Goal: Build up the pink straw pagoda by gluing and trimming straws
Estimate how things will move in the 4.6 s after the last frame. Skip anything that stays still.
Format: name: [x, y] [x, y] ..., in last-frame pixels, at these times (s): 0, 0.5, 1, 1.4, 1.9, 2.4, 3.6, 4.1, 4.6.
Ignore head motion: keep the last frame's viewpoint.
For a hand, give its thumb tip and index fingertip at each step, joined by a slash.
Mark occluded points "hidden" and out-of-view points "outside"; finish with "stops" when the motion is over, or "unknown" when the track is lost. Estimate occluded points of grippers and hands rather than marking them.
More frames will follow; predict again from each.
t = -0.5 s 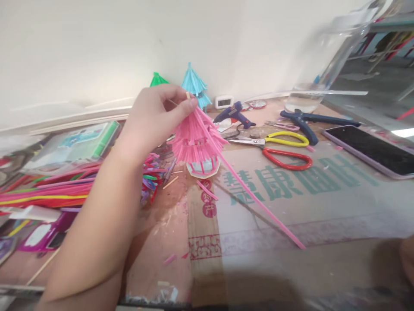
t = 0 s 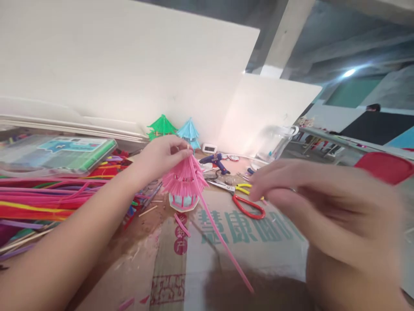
left hand: [192, 151]/[189, 154] [160, 187]/[153, 198] [152, 245]/[170, 242] [146, 271]/[159, 253] [142, 310]/[159, 270] [138, 298]/outside unknown

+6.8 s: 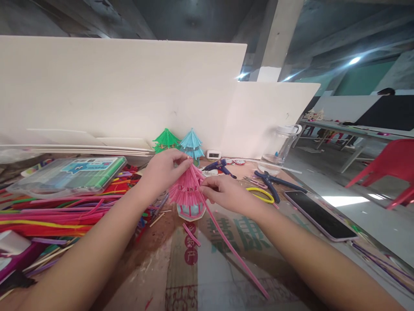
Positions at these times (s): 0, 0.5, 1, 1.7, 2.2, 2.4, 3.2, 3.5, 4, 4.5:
long pink straw: [223, 237] [226, 234] [228, 234] [220, 239] [217, 237] [218, 238] [202, 247] [200, 248] [199, 246] [194, 261]
red and yellow scissors: [257, 194] [257, 194] [257, 194] [257, 194] [247, 200] [247, 200] [249, 199] [242, 202] [228, 198] [228, 197]
left hand: [192, 160]/[190, 166] [192, 160]/[190, 167] [193, 161]/[191, 167] [193, 160]/[194, 159] [193, 159]/[194, 162] [194, 159]/[194, 162] [186, 158]/[188, 161] stops
right hand: [201, 188]/[208, 199] [201, 184]/[203, 190] [204, 180]/[192, 178] [221, 172]/[223, 180] [256, 203]/[241, 195] [255, 206]/[238, 193] [247, 208]/[244, 201] [238, 213]/[235, 206] [224, 210]/[226, 206] [221, 212]/[225, 205]

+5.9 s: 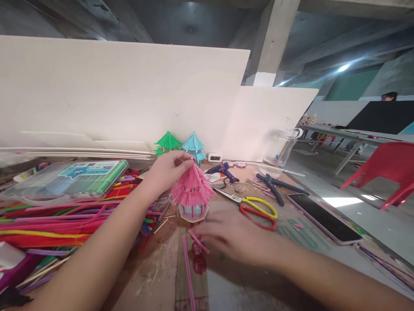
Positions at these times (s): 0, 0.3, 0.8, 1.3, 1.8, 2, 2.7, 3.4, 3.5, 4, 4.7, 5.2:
long pink straw: [188, 273] [189, 273] [180, 225] [184, 227] stops
short pink straw piece: [199, 242] [195, 232] [217, 242] stops
left hand: [193, 160]/[193, 163] [194, 160]/[193, 163] [195, 160]/[193, 163] [194, 159]/[193, 163] [195, 159]/[194, 163] [195, 160]/[194, 164] [196, 160]/[195, 164] [195, 161]/[195, 163] [195, 161]/[195, 163] [196, 161]/[196, 164] [202, 166]/[196, 168] [199, 163]/[201, 169]
right hand: [208, 231]/[195, 232] [194, 260]/[193, 261] [209, 218]/[208, 221] [204, 222]/[206, 223] [208, 206]/[208, 207] [200, 197]/[201, 186] [202, 195]/[204, 188] [203, 194]/[202, 191] [204, 194]/[203, 192] [205, 190]/[204, 193] [211, 177]/[203, 168] [216, 174]/[210, 171]

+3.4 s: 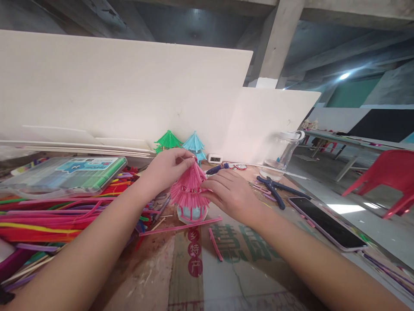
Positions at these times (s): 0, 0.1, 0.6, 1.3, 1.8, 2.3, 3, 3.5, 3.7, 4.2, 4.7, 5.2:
left hand: [194, 159]/[195, 162] [194, 159]/[194, 162] [195, 159]/[195, 163] [202, 164]/[196, 166] [199, 161]/[200, 168] [197, 158]/[198, 162] [194, 161]/[193, 163] [193, 158]/[192, 162] [193, 159]/[192, 163] [195, 166]/[193, 164] [196, 160]/[194, 162] [196, 160]/[194, 165]
right hand: [202, 193]/[201, 190] [203, 193]/[202, 191] [204, 189]/[202, 193] [211, 176]/[203, 167] [215, 174]/[209, 170] [213, 191]/[207, 188] [210, 192]/[205, 188] [209, 192]/[205, 189] [209, 192]/[205, 189] [209, 192]/[206, 189] [210, 191]/[205, 189] [226, 211]/[223, 209]

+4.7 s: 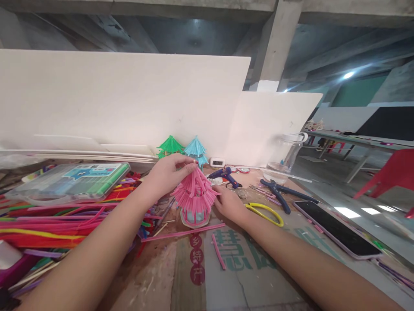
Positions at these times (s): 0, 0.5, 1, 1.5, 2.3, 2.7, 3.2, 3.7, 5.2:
right hand: [212, 196]/[208, 193] [230, 216]/[226, 215] [228, 217]/[225, 223] unknown

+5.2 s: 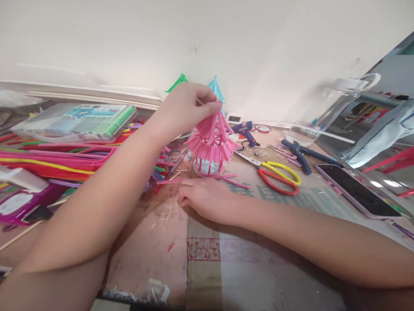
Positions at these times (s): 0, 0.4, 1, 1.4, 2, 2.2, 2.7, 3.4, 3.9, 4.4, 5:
short pink straw piece: [237, 183] [237, 183] [237, 183] [227, 180] [234, 171] [233, 152] [217, 120] [217, 128] [214, 129] [215, 128] hidden
left hand: [219, 107]/[216, 111] [218, 108]/[215, 113] [217, 107]/[216, 112] [216, 102]/[212, 110] [216, 99]/[212, 108] [215, 100]/[211, 108] [213, 101]/[211, 110] [223, 102]/[217, 111] [224, 99]/[217, 111] [221, 99]/[214, 112] [224, 107]/[217, 111]
right hand: [181, 201]/[182, 203] [179, 189]/[179, 193] [240, 255]/[250, 263] [234, 182]/[235, 180] [238, 178]/[232, 178] [240, 157]/[233, 157] [220, 125]/[224, 138] [221, 133]/[224, 148] [219, 131]/[220, 144] [217, 143]/[228, 159] [213, 147]/[220, 152]

